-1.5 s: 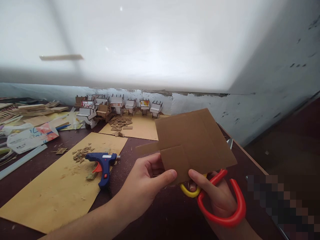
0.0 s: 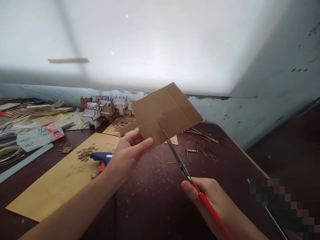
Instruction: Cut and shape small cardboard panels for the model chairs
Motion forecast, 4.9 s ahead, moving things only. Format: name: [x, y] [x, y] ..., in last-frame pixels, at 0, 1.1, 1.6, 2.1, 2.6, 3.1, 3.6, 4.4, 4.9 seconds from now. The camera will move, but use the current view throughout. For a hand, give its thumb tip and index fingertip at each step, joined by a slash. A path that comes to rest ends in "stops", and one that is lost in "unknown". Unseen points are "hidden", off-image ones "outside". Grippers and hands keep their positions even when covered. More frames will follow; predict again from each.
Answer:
red and yellow scissors: [187, 175] [186, 174] [186, 173] [198, 167] [183, 178] stops
large cardboard sheet with a narrow tab: [165, 113] [163, 115] [163, 118] [181, 107] [157, 120] [159, 121] [162, 121] stops
left hand: [155, 137]/[156, 127] [155, 138]/[155, 129] [154, 138]/[153, 133] [158, 173]/[164, 170] [157, 142]/[159, 148] [156, 138]/[157, 157] [161, 140]/[163, 158] stops
right hand: [177, 182]/[199, 199] [176, 182]/[200, 197] [178, 178]/[203, 196] [186, 168]/[208, 189] [176, 189]/[201, 205] [176, 186]/[187, 209] [180, 188]/[184, 211] [179, 189]/[185, 211] [177, 187]/[189, 209]

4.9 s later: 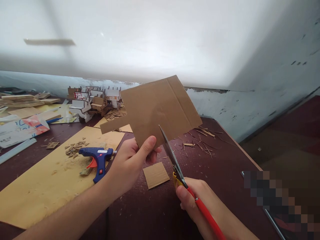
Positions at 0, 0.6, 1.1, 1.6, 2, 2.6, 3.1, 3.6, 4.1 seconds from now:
red and yellow scissors: [179, 175] [178, 176] [176, 179] [178, 179] [178, 179] [179, 179] [179, 178] [177, 176] [176, 181]
large cardboard sheet with a narrow tab: [159, 111] [159, 110] [154, 109] [160, 114] [161, 112] [165, 115] [166, 116] [165, 118] [148, 107]
left hand: [157, 135]/[160, 154] [157, 135]/[159, 154] [151, 129]/[150, 148] [156, 135]/[155, 155] [157, 135]/[155, 156] [158, 137]/[156, 155] [160, 140]/[159, 157] [160, 138]/[160, 155] [140, 122]/[143, 136]
right hand: [174, 184]/[186, 205] [167, 187]/[186, 203] [165, 192]/[186, 206] [165, 192]/[187, 207] [170, 189]/[186, 208] [169, 189]/[185, 208] [173, 187]/[179, 210] [168, 187]/[185, 206] [167, 198]/[188, 214]

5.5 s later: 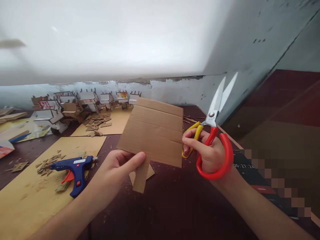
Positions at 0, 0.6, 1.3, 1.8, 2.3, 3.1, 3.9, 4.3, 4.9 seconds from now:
red and yellow scissors: [211, 123] [170, 155] [162, 166] [156, 174] [158, 173] [157, 181] stops
large cardboard sheet with a narrow tab: [154, 132] [105, 115] [114, 115] [116, 114] [114, 110] [109, 113] [105, 110] [110, 112] [113, 115]
left hand: [145, 152]/[151, 158] [118, 131]/[118, 130] [125, 136]/[127, 138] [125, 138]/[127, 137] [120, 133]/[125, 133] [107, 124]/[114, 123] [102, 126]/[110, 125] [105, 125]/[114, 124] [110, 130]/[119, 127]
right hand: [181, 136]/[188, 139] [160, 164]/[181, 182] unknown

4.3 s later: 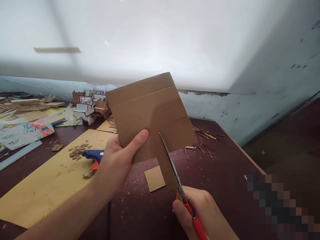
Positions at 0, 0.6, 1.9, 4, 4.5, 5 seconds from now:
red and yellow scissors: [181, 191] [182, 191] [183, 191] hidden [185, 171] [182, 174]
large cardboard sheet with a narrow tab: [150, 117] [152, 120] [154, 121] [152, 120] [163, 124] [162, 127]
left hand: [148, 129]/[149, 128] [150, 134]/[153, 131] [149, 133]/[153, 129] [135, 125]/[131, 120] [140, 123]/[138, 123] [141, 124]/[137, 121]
right hand: [171, 199]/[185, 222] [177, 201]/[179, 216] [173, 196]/[178, 218] unknown

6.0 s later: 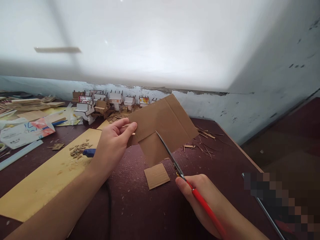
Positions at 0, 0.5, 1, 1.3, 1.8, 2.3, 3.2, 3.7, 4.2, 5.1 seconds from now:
red and yellow scissors: [180, 173] [180, 173] [179, 172] [179, 172] [179, 176] [187, 162] [191, 155] [190, 157] [189, 156] [195, 148]
large cardboard sheet with a narrow tab: [161, 125] [161, 125] [161, 125] [162, 125] [161, 121] [155, 132] [146, 130] [145, 130] [146, 121] [146, 121]
small square cardboard panel: [157, 176] [157, 176] [157, 176] [157, 176] [157, 176] [157, 176] [157, 176] [157, 176] [157, 176] [161, 169]
left hand: [141, 122]/[138, 122] [141, 122]/[138, 121] [142, 122]/[137, 121] [142, 122]/[137, 121] [140, 122]/[138, 120] [145, 139]/[140, 126] [144, 144]/[140, 132] [140, 147]/[134, 152] [154, 174]/[150, 164] [161, 172]/[162, 171]
right hand: [172, 177]/[194, 194] [171, 178]/[194, 194] [173, 180]/[191, 205] [174, 180]/[191, 205] [168, 180]/[194, 198] [178, 166]/[199, 182] [184, 157]/[198, 175] [182, 160]/[196, 177] [184, 159]/[195, 176] [187, 154]/[192, 162]

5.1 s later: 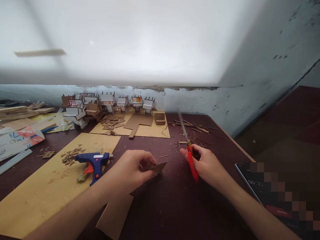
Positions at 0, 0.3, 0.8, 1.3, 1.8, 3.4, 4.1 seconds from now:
red and yellow scissors: [189, 144] [187, 148] [194, 151] [184, 150] [182, 152] [184, 148] [182, 152]
small square cardboard panel: [155, 168] [150, 158] [162, 169] [175, 166] [172, 171] [151, 170] [144, 174]
small rectangular cardboard panel: [115, 216] [115, 216] [115, 216] [128, 197] [153, 178] [169, 179] [171, 192]
left hand: [155, 170]/[156, 169] [156, 149]/[150, 152] [163, 156]/[156, 161] [139, 189]/[127, 181] [148, 193]/[154, 172] [165, 187]/[162, 173] unknown
right hand: [181, 150]/[186, 158] [177, 157]/[181, 162] [174, 165]/[182, 167] [181, 166]/[184, 162] [178, 168]/[180, 164] [184, 157]/[190, 155] [183, 160]/[188, 159]

